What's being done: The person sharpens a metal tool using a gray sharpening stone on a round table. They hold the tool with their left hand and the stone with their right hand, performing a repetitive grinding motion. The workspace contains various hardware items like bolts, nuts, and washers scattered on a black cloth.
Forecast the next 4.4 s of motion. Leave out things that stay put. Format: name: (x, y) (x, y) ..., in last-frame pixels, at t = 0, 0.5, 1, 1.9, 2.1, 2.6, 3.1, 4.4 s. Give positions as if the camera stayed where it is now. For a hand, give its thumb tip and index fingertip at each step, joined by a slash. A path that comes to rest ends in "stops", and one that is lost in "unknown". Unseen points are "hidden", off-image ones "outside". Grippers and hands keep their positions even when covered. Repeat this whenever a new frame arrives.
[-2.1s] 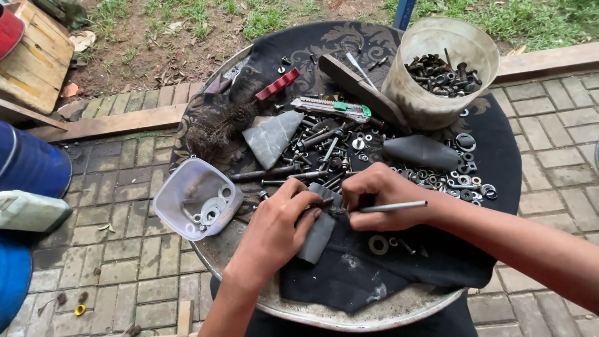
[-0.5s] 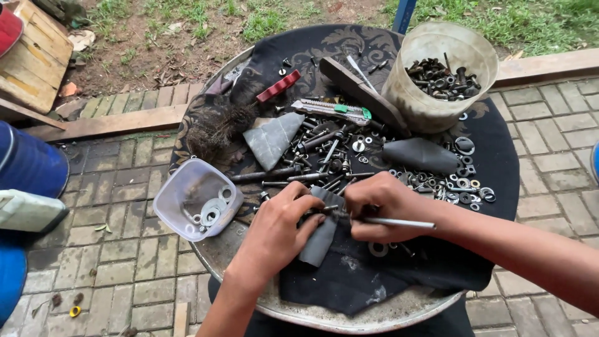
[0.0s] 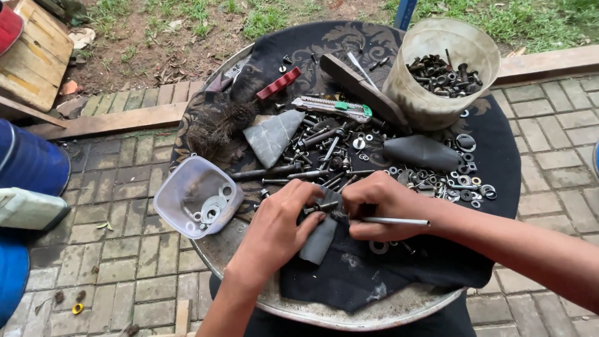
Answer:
thin metal-handled wire brush: (382, 220) (381, 214) (383, 211) (385, 212) (391, 204) (388, 209) (381, 207) (377, 215)
left hand: (322, 215)/(324, 196) (320, 216)/(321, 205) (322, 215)/(317, 203) (321, 217)/(318, 204) (321, 216)/(321, 205) (322, 216)/(319, 204) (321, 217)/(318, 204) (318, 219)/(316, 209)
right hand: (347, 221)/(362, 221) (347, 215)/(360, 217) (349, 210)/(361, 209) (350, 215)/(368, 212) (350, 202)/(367, 205) (352, 212)/(369, 210) (353, 213)/(366, 212) (342, 216)/(360, 214)

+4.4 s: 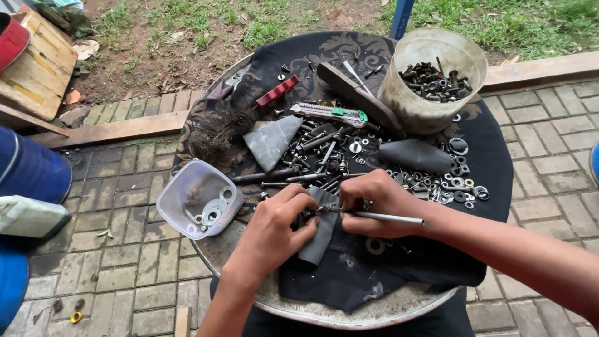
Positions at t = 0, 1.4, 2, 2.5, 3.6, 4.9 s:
thin metal-handled wire brush: (373, 215) (373, 234) (376, 222) (372, 213) (379, 208) (381, 194)
long steel bolt: (314, 213) (325, 200) (326, 199) (321, 200) (318, 205) (338, 193)
left hand: (316, 219)/(314, 210) (311, 207)/(314, 205) (312, 211)/(317, 201) (309, 208)/(311, 200) (310, 210)/(311, 205) (326, 219)/(320, 205)
right hand: (338, 216)/(356, 214) (341, 224)/(357, 224) (341, 215)/(361, 214) (340, 213)/(350, 212) (338, 209)/(351, 209) (348, 186)/(346, 183)

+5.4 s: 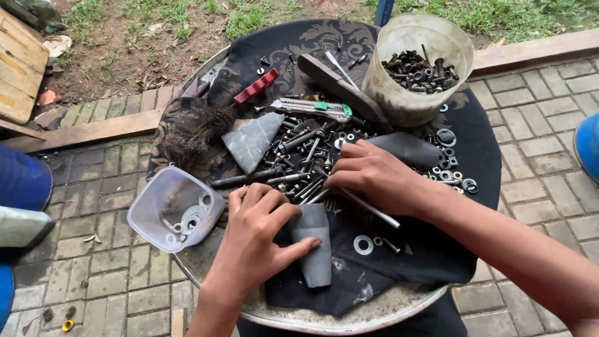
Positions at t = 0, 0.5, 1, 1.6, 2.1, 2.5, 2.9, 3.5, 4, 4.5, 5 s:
thin metal-handled wire brush: (363, 203) (349, 222) (374, 205) (372, 217) (366, 222) (372, 218) (369, 222) (371, 207) (370, 198) (372, 205) (374, 203)
long steel bolt: (315, 198) (296, 227) (307, 225) (301, 222) (299, 223) (301, 221) (304, 221) (305, 222) (306, 222) (304, 221) (301, 221)
left hand: (319, 240)/(298, 217) (305, 230)/(294, 208) (295, 235)/(282, 229) (287, 228)/(286, 222) (286, 231)/(286, 225) stops
right hand: (330, 189)/(328, 190) (316, 220)/(310, 218) (333, 200)/(340, 199) (330, 217)/(344, 216) (332, 223)/(343, 222) (333, 222)/(344, 220) (336, 229)/(348, 228) (339, 226)/(351, 223) (332, 214)/(347, 213) (343, 220)/(353, 220) (341, 218)/(350, 217)

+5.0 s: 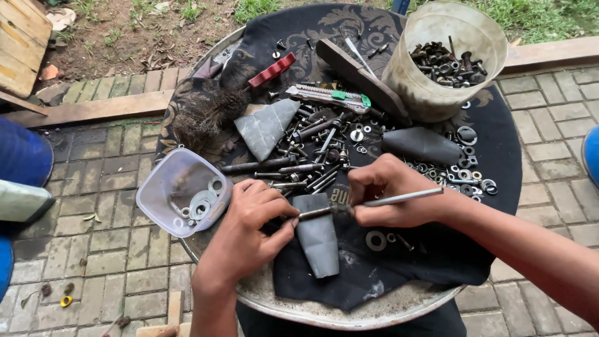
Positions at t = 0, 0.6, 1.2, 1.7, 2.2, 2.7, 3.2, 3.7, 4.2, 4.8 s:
thin metal-handled wire brush: (391, 199) (393, 199) (390, 200) (389, 204) (386, 209) (381, 216) (382, 214) (376, 216) (380, 209) (377, 211)
right hand: (355, 213)/(365, 212) (352, 210)/(364, 209) (352, 207)/(365, 207) (353, 215)/(367, 213) (352, 218)/(363, 218) (345, 221)/(354, 221) (348, 220)/(354, 221) (342, 222)/(349, 221) (338, 212)/(346, 212) (336, 216)/(344, 215)

